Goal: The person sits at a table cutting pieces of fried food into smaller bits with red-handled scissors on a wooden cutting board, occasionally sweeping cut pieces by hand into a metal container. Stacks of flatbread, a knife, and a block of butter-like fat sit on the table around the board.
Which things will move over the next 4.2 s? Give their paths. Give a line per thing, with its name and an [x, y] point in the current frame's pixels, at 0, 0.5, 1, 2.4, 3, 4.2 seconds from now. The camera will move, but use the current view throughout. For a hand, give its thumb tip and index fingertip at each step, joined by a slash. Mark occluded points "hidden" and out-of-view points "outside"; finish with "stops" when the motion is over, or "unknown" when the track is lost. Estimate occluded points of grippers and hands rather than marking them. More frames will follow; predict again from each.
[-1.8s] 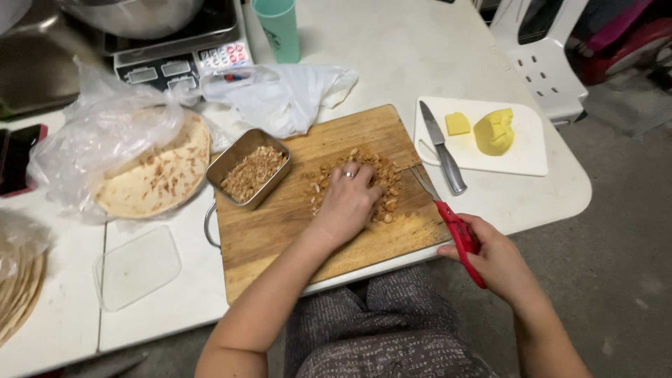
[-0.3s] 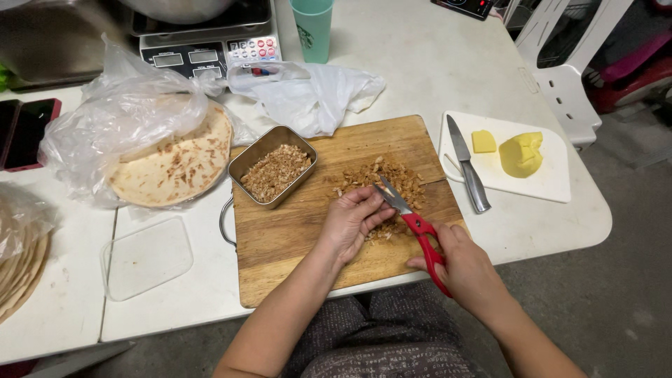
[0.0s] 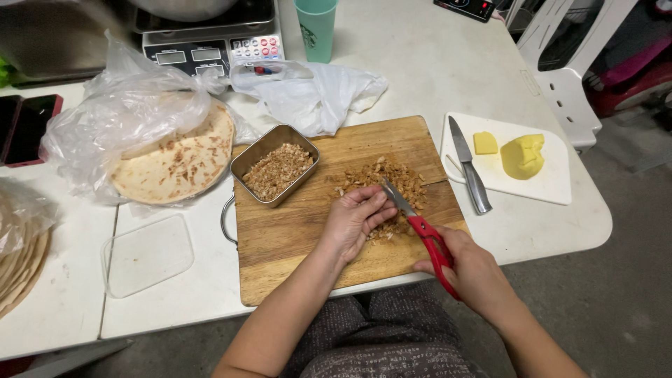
red-handled scissors: [421, 228] [421, 228] [420, 229] [418, 236] [433, 241] [408, 236]
left hand: [380, 195]/[384, 191] [381, 196]/[384, 190] [378, 196]/[381, 190] [374, 194]/[378, 193] [385, 202]/[384, 194] [367, 208]/[368, 200]
right hand: [415, 266]/[433, 232] [416, 267]/[433, 234] [412, 266]/[432, 232] [410, 272]/[427, 237] [431, 276]/[430, 256] [404, 274]/[419, 243]

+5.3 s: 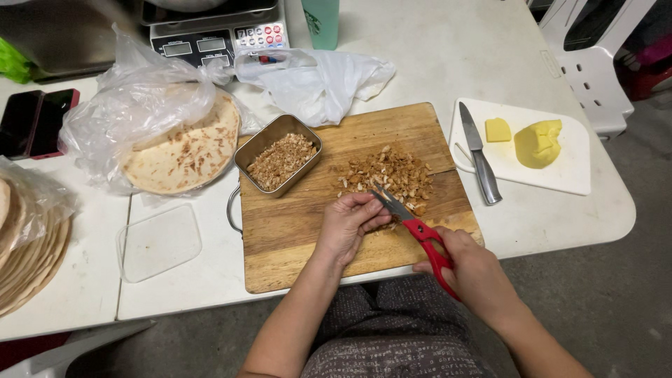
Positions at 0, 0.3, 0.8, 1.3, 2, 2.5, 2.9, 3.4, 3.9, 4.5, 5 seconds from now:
red-handled scissors: [420, 231] [425, 231] [419, 232] [421, 233] [447, 233] [455, 218] [456, 217] [458, 216] [458, 214] [458, 213] [455, 219]
rectangular metal container of chopped food: [278, 155] [278, 155] [278, 155] [278, 155] [278, 155] [277, 150] [243, 208] [161, 239] [196, 248] [151, 240] [174, 226]
left hand: [377, 202]/[377, 198] [377, 200]/[376, 196] [375, 199]/[377, 195] [375, 201]/[376, 198] [352, 210]/[347, 196] [279, 170]/[251, 161] [203, 207]/[179, 205] [150, 242]/[105, 261] [121, 244]/[82, 269] [149, 238]/[89, 263] [198, 229]/[144, 244]
right hand: [415, 268]/[431, 232] [419, 272]/[433, 231] [414, 270]/[430, 234] [414, 273]/[428, 232] [442, 265]/[448, 239] [453, 251]/[449, 231] [452, 248]/[455, 232] [456, 249]/[456, 233] [457, 250]/[454, 231] [460, 252]/[454, 231] [455, 256]/[453, 235]

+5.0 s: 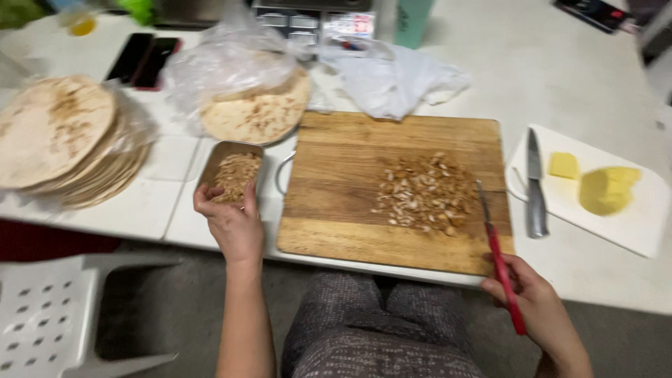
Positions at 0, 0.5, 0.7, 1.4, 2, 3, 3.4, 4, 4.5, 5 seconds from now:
red-handled scissors: [495, 247] [495, 247] [495, 249] [510, 247] [510, 258] [507, 253] [514, 252] [451, 251] stops
left hand: [251, 184]/[205, 184] [350, 194]/[340, 184] [393, 201]/[387, 194] [360, 207]/[356, 203] [446, 178]/[447, 176] [466, 169]/[467, 166] [473, 174]/[474, 171] [421, 205]/[424, 205] [422, 209]/[427, 207] [421, 204]/[424, 201]
right hand: [484, 283]/[488, 262] [486, 280]/[499, 260] [484, 286]/[496, 266] [499, 285]/[508, 264] [493, 292]/[504, 271] [486, 286]/[499, 267] [492, 287]/[507, 266] [433, 285]/[464, 251] stops

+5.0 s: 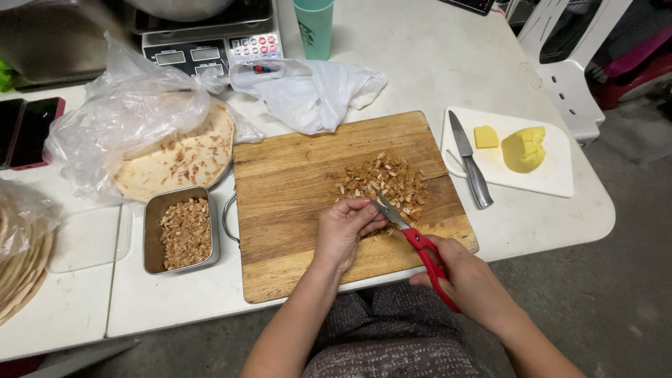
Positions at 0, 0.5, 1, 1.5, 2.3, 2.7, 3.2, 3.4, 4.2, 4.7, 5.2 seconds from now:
red-handled scissors: [416, 240] [416, 238] [417, 236] [414, 235] [418, 237] [416, 237] [435, 241] [440, 234] [440, 244] [448, 240] [435, 240]
white plastic bag: [309, 92] [309, 92] [309, 92] [309, 92] [309, 92] [309, 92] [309, 92] [309, 92] [332, 75] stops
left hand: [373, 205]/[375, 201] [371, 204]/[374, 196] [372, 204]/[374, 196] [369, 203]/[371, 198] [370, 204]/[371, 199] [366, 203]/[368, 198] [336, 177]/[334, 170] [280, 85]/[288, 104] [313, 80]/[301, 76] [399, 202]/[392, 199] [367, 184]/[365, 177]
right hand: [410, 279]/[422, 237] [410, 275]/[425, 234] [413, 271]/[429, 240] [409, 271]/[426, 237] [418, 277]/[432, 241] [412, 273]/[428, 239] [434, 275]/[425, 248] [441, 267]/[427, 243] [444, 278]/[428, 255] [444, 272]/[437, 251] [425, 276]/[441, 236]

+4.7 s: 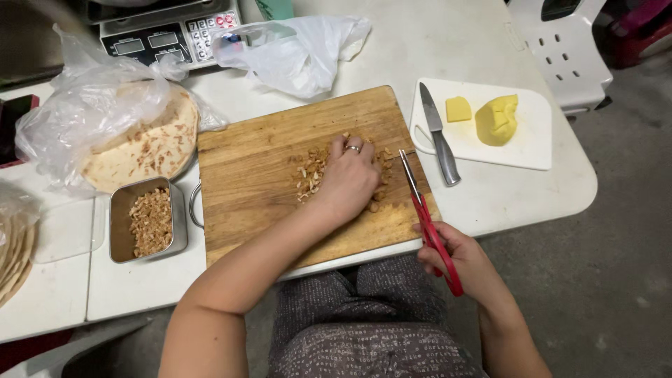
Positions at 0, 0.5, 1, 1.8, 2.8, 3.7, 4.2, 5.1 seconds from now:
red-handled scissors: [425, 218] [407, 219] [374, 206] [383, 208] [387, 207] [384, 210] [384, 210] [390, 210]
piece of fried food: hidden [338, 163] [336, 172] [341, 174] [344, 172] [344, 177] stops
left hand: [371, 182]/[366, 179] [336, 165]/[335, 157] [334, 179]/[338, 171] [338, 180]/[342, 174] [337, 179]/[340, 171] [338, 183]/[342, 174] [336, 181]/[340, 175] [342, 184]/[341, 179]
right hand: [419, 251]/[415, 230] [396, 256]/[414, 215] [366, 244]/[392, 208] [379, 243]/[402, 212] [380, 247]/[403, 206] [377, 254]/[395, 205] [380, 247]/[403, 214] [389, 245]/[410, 216]

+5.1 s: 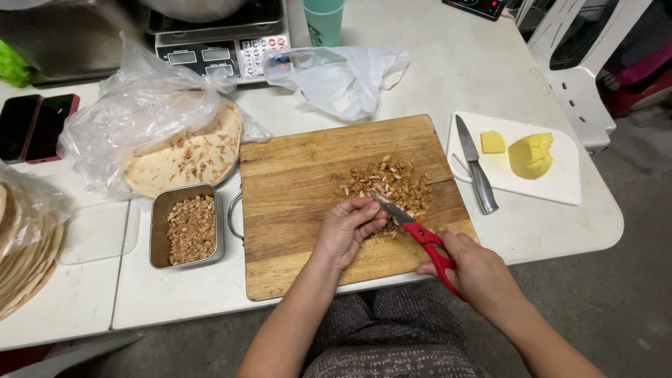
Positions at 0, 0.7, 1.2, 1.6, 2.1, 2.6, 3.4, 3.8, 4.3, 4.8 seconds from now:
red-handled scissors: [421, 234] [415, 234] [414, 236] [419, 236] [413, 236] [434, 240] [428, 239] [415, 231] [413, 241] [415, 241]
left hand: [374, 205]/[373, 201] [370, 205]/[370, 200] [370, 206]/[369, 201] [371, 206]/[371, 201] [368, 205]/[369, 200] [357, 200]/[365, 188] [365, 145]/[365, 140] [376, 197]/[378, 189] [371, 207]/[372, 199] [369, 207]/[370, 198]
right hand: [420, 269]/[440, 242] [411, 271]/[434, 237] [410, 277]/[428, 236] [416, 272]/[434, 240] [407, 273]/[426, 235] [429, 273]/[426, 255] [426, 273]/[423, 255] [405, 270]/[428, 228] [404, 281]/[424, 238] [407, 282]/[423, 237]

